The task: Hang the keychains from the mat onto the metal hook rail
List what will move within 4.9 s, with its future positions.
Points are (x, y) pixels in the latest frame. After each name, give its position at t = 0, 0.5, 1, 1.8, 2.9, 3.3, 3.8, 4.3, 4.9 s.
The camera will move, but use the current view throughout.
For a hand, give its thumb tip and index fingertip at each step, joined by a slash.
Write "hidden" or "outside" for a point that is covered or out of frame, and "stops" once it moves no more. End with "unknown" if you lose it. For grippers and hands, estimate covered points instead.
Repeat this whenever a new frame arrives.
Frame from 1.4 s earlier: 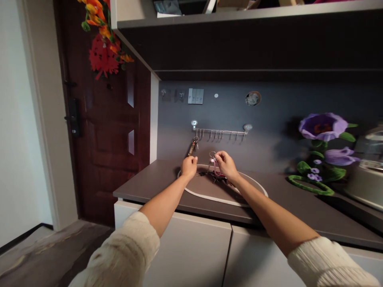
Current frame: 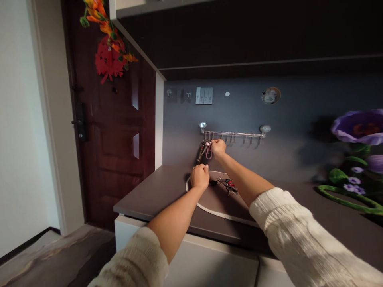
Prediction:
small black key fob: hidden hidden hidden hidden hidden (222, 183) (223, 181) (229, 176) (224, 152)
left hand: (206, 165)/(207, 171) (205, 164)/(206, 171) (209, 169)/(209, 172) (218, 183)/(217, 184) (218, 173)/(218, 174) (217, 173)/(218, 175) (219, 174)/(219, 177) (215, 173)/(213, 177) (213, 172)/(212, 176)
right hand: (212, 141)/(210, 144) (213, 146)/(211, 147) (223, 159)/(221, 159) (225, 179)/(221, 178) (221, 178)/(219, 178) (221, 176)/(220, 178) (223, 176)/(223, 178) (232, 170)/(229, 172) (226, 148)/(224, 150)

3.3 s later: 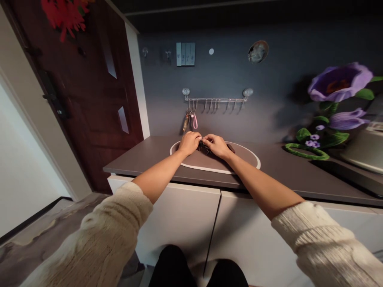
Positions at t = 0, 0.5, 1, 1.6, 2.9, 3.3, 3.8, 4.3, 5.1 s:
small black key fob: (203, 145) (204, 144) (209, 139) (207, 118) (197, 114) stops
left hand: (200, 137)/(201, 139) (202, 138)/(202, 141) (198, 138)/(197, 142) (196, 137)/(196, 142) (197, 138)/(197, 142) (201, 139)/(200, 143) (207, 144)/(208, 147) (214, 149)/(210, 152) (209, 150)/(210, 152)
right hand: (203, 140)/(202, 141) (205, 139)/(205, 141) (212, 133)/(211, 136) (209, 113)/(207, 116) (204, 117)/(201, 119) (211, 135)/(209, 137) (218, 145)/(215, 146) stops

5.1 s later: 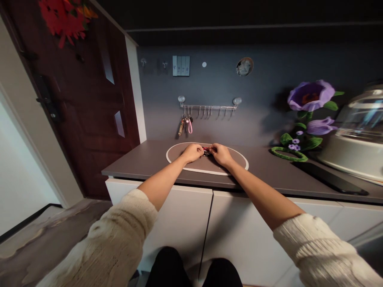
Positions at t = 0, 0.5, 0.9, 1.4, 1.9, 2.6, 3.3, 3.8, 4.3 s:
black and silver dangling keychain: hidden (203, 151) (203, 151) (203, 149) (202, 148) (201, 146) (204, 147) (205, 144) (205, 134)
left hand: (203, 153)/(203, 155) (201, 148)/(203, 150) (201, 147)/(202, 149) (200, 145)/(202, 146) (200, 143)/(201, 144) (199, 139)/(200, 139) (204, 140)/(203, 140) (201, 139)/(202, 139) (195, 140)/(197, 142)
right hand: (211, 150)/(208, 150) (211, 150)/(208, 150) (210, 149)/(208, 150) (210, 149)/(208, 150) (210, 149)/(208, 150) (209, 145)/(207, 144) (208, 141)/(207, 142) (209, 137)/(208, 139) (208, 127)/(209, 130)

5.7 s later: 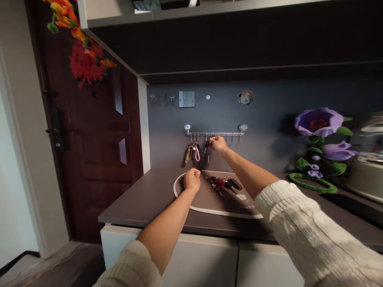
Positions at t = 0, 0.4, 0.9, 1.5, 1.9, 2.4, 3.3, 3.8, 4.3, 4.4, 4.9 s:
left hand: (199, 173)/(201, 174) (198, 172)/(200, 173) (198, 173)/(200, 174) (202, 176)/(203, 176) (203, 177)/(205, 178) (203, 178)/(205, 179) (208, 181)/(210, 182) (213, 187)/(216, 187) (214, 184)/(214, 188) (215, 187)/(214, 188) (214, 181)/(213, 185)
right hand: (210, 140)/(210, 141) (209, 141)/(207, 142) (209, 145)/(208, 146) (212, 165)/(211, 166) (215, 177)/(211, 177) (215, 179)/(211, 179) (217, 178)/(213, 178) (219, 179)/(215, 179) (221, 179)/(217, 179) (221, 180)/(218, 179) (223, 181)/(221, 181)

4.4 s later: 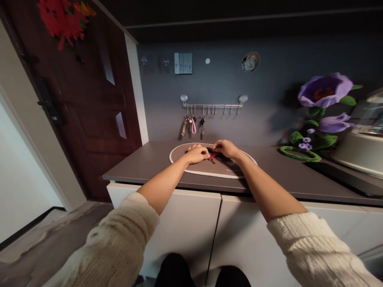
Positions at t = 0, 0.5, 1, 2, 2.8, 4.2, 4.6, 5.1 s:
small metal key bunch: hidden (208, 156) (208, 153) (211, 149) (213, 147) (209, 119) (211, 121) (208, 122)
left hand: (209, 156)/(208, 157) (209, 150)/(208, 154) (208, 150)/(208, 148) (210, 147)/(210, 147) (210, 146)/(209, 145) (205, 147)/(207, 148) (204, 147)/(206, 147) (207, 149)/(207, 148)
right hand: (216, 150)/(213, 150) (218, 151)/(216, 151) (218, 152)/(214, 152) (212, 151)/(212, 152) (213, 144)/(212, 147) (211, 112)/(209, 115) (212, 117)/(210, 119) (212, 124)/(211, 127)

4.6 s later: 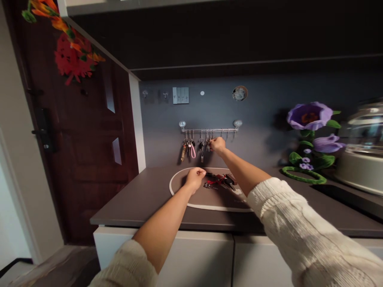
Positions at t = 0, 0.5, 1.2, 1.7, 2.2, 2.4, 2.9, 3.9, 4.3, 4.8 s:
red strap keychain: (213, 182) (213, 182) (211, 182) (210, 182) (211, 179) (211, 178) (216, 179) (220, 170) (220, 155) (215, 141)
left hand: (205, 173)/(207, 173) (208, 175)/(208, 174) (213, 184)/(211, 182) (206, 184)/(209, 184) (207, 177)/(208, 176) (207, 178)/(209, 177) (207, 181)/(209, 177) (207, 176)/(210, 178) stops
right hand: (209, 140)/(208, 142) (210, 147)/(209, 150) (215, 172)/(213, 174) (212, 179)/(209, 181) (214, 179)/(211, 180) (215, 177)/(212, 178) (218, 171)/(217, 171) (221, 159)/(220, 159) (218, 146)/(219, 147) (215, 135)/(214, 136)

